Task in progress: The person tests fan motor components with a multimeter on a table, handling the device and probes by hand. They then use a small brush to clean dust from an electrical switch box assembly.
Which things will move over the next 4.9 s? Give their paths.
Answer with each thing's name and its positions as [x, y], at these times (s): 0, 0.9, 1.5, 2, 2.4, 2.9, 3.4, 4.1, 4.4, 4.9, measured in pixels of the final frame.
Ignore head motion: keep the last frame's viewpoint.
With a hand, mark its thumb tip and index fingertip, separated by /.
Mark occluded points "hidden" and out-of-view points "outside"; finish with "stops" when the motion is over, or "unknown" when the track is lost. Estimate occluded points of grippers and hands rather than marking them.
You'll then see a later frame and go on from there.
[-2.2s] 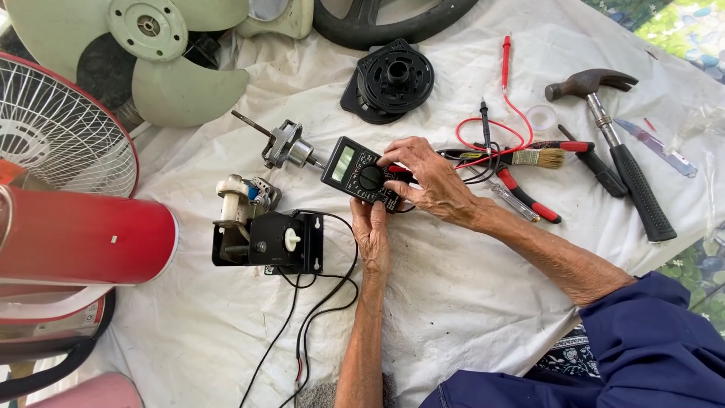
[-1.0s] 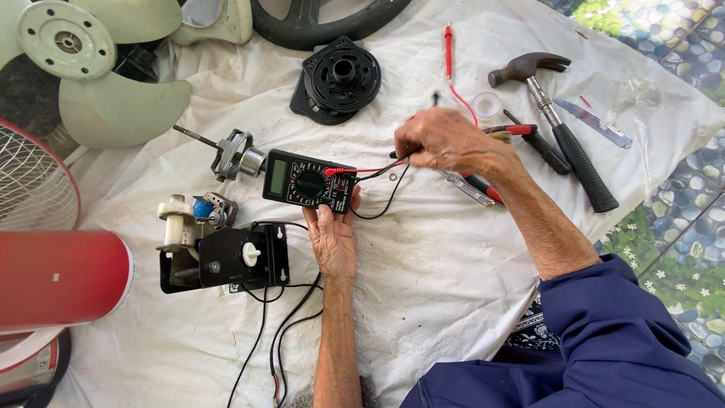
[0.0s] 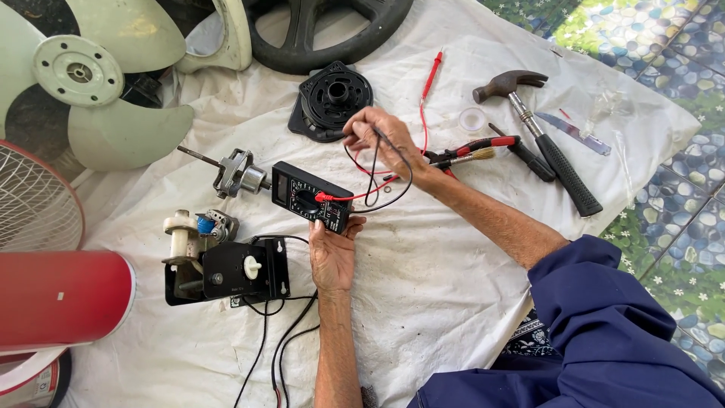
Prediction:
black digital multimeter: [312, 197] [306, 197] [317, 194] [325, 191] [325, 187] [327, 184] [326, 189] [326, 187] [329, 186] [330, 166]
red test probe: [432, 75] [431, 70] [432, 63] [383, 24] [383, 67] stops
black test probe: [365, 128] [423, 63] [415, 92] [393, 37] [392, 77] stops
left hand: [322, 221]/[329, 203] [312, 222]/[327, 207] [320, 220]/[326, 198] [332, 215]/[333, 196] [333, 212]/[327, 197] [340, 211]/[334, 196] [340, 214]/[337, 204] [340, 213]/[337, 201] [338, 210]/[336, 199] [334, 212]/[309, 189]
right hand: [354, 126]/[347, 131] [430, 73]/[419, 78] [419, 101]/[415, 66] [401, 54]/[399, 37] [332, 175]/[332, 173] [338, 194]/[345, 186] [338, 191]/[343, 190] [337, 192]/[342, 187] [336, 171]/[333, 156] [339, 159]/[344, 151]

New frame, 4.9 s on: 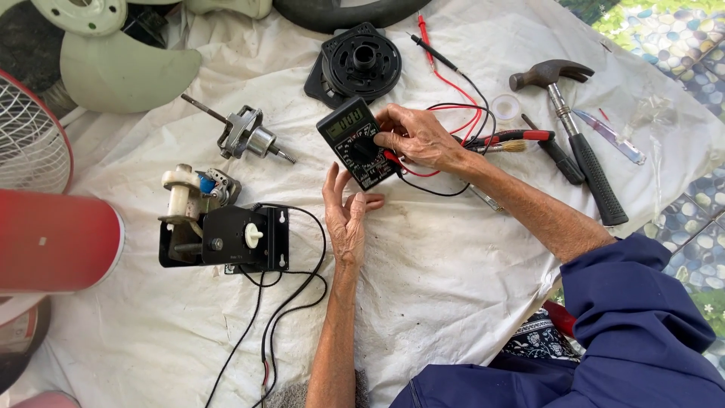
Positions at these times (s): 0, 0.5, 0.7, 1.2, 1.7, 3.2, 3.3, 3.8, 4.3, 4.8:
black digital multimeter: [359, 143] [365, 127] [356, 156] [348, 160] [347, 160] [345, 161] [348, 162] [361, 123] [369, 103] [375, 104]
left hand: [358, 192]/[334, 164] [364, 197]/[348, 170] [366, 196]/[344, 170] [365, 191]/[355, 178] [367, 193]/[355, 179] [364, 192]/[354, 178] [365, 193]/[354, 179] [361, 190]/[335, 164] [364, 194]/[347, 171] [366, 194]/[352, 172]
right hand: [371, 136]/[375, 128] [377, 115]/[377, 111] [367, 149]/[364, 143] [355, 175]/[363, 161] [358, 169]/[358, 164] [352, 172]/[350, 159] [358, 161]/[355, 142] [370, 129]/[377, 119] [377, 99]/[385, 96] [380, 99]/[392, 94]

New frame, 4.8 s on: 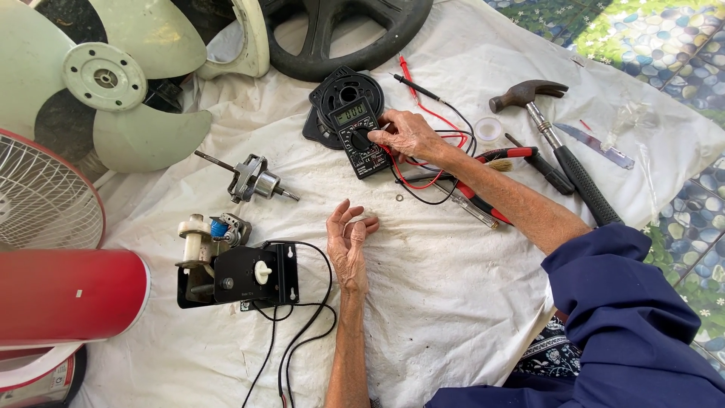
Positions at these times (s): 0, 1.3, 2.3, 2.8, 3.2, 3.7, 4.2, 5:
left hand: [359, 222]/[345, 202] [358, 231]/[351, 204] [352, 222]/[344, 206] [346, 171]/[339, 160] [353, 164]/[332, 149] [360, 172]/[339, 148] [368, 173]/[348, 150] [367, 174]/[348, 152]
right hand: [364, 134]/[377, 127] [349, 216]/[339, 205] [342, 233]/[336, 224] [340, 242]/[332, 232] [342, 241]/[334, 237] [353, 200]/[343, 199] [371, 152]/[372, 138] [388, 118]/[384, 116]

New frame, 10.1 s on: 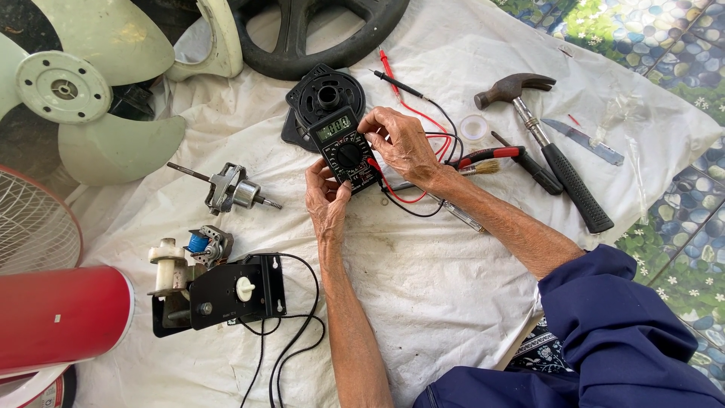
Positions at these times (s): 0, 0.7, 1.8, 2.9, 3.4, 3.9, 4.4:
black digital multimeter: [346, 152] [345, 152] [342, 152] [342, 156] [341, 150] [337, 142] [341, 133]
left hand: [347, 182]/[328, 159] [346, 182]/[327, 159] [346, 182]/[326, 159] [346, 185]/[325, 163] [335, 179]/[321, 160] [328, 176]/[318, 161] [313, 170]/[316, 158]
right hand: [366, 132]/[362, 130] [367, 133]/[362, 130] [346, 160]/[355, 154] [345, 159]/[360, 156] [343, 148]/[355, 149] [343, 144]/[348, 138] [334, 207]/[332, 199]

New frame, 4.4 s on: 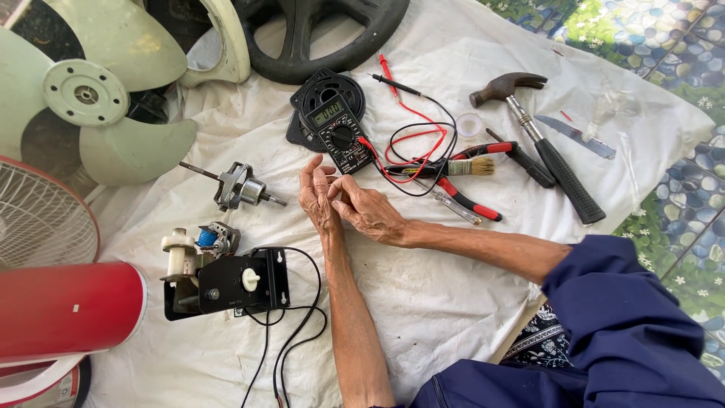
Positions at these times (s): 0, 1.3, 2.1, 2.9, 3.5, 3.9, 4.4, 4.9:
black fan switch box assembly with cords: [224, 278] [224, 278] [225, 276] [228, 275] [229, 272] [236, 269] [220, 286] [224, 275]
left hand: [315, 168]/[318, 157] [203, 333]/[187, 328] [233, 313]/[228, 307] [239, 308]/[233, 303] [243, 304]/[238, 300] [231, 307]/[246, 303] [230, 304]/[246, 304] [222, 308]/[240, 302]
right hand: [335, 204]/[333, 196] [342, 194]/[335, 193] [337, 200]/[330, 202] [337, 208]/[330, 210] [336, 209]/[330, 213] [339, 209]/[332, 211] [227, 327]/[227, 250] [238, 304]/[218, 248]

